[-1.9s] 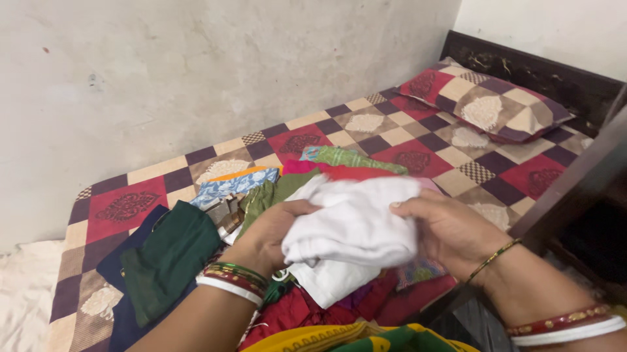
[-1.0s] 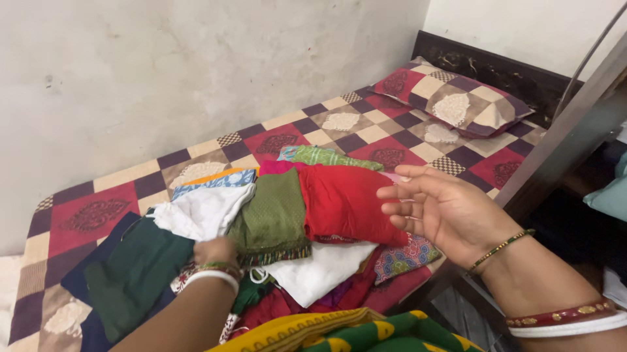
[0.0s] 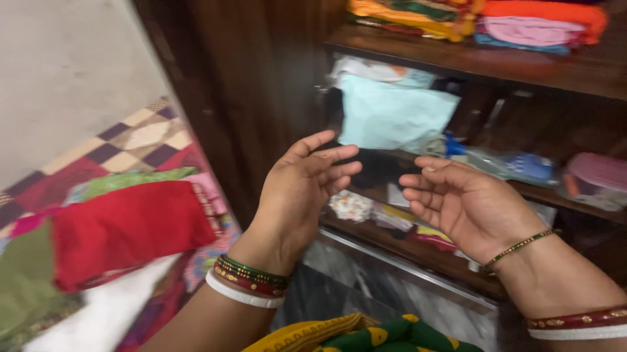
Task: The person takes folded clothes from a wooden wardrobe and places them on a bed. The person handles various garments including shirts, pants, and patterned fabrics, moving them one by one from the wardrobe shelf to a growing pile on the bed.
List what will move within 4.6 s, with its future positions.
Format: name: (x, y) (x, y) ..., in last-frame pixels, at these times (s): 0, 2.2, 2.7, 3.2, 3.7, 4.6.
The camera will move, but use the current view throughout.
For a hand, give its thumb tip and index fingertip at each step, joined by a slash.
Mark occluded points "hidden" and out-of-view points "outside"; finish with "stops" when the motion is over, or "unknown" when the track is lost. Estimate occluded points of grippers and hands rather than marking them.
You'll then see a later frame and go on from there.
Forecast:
pale pink folded garment: hidden outside outside outside outside (576, 81)
left hand: (326, 154)/(331, 133) outside outside outside outside outside
right hand: (432, 169)/(420, 165) outside outside outside outside outside/(623, 51)

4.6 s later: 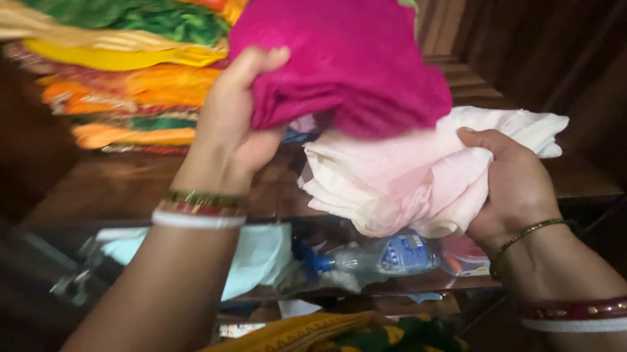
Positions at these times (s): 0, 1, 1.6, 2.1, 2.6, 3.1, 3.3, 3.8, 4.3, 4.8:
right hand: (465, 130)/(438, 131) outside outside outside outside unknown

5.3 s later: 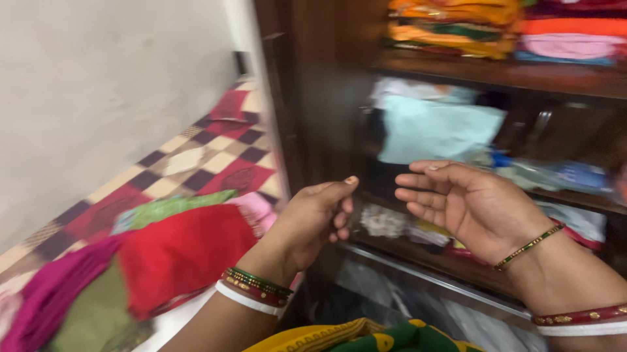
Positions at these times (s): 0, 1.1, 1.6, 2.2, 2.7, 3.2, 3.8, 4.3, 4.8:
left hand: (352, 180)/(344, 207) outside outside outside outside outside outside outside outside
right hand: (435, 167)/(414, 167) outside outside outside outside outside outside outside outside

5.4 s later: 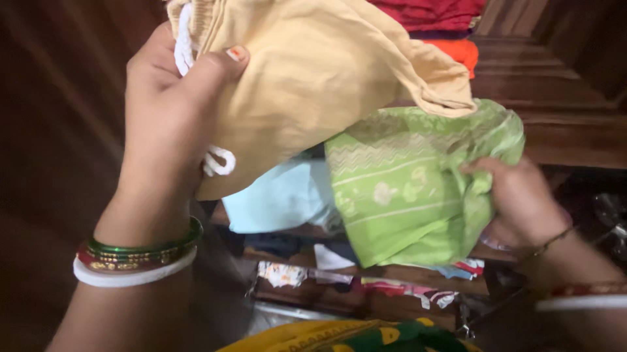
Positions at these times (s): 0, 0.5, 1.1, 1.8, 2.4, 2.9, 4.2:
light green patterned cloth: (419, 181) outside outside outside outside outside outside
beige drawstring garment: (304, 83) outside outside hidden hidden hidden hidden
left hand: (234, 57)/(240, 26) outside/(33, 303) outside unknown
right hand: (469, 166)/(459, 155) (292, 295)/(286, 285) outside outside outside outside outside

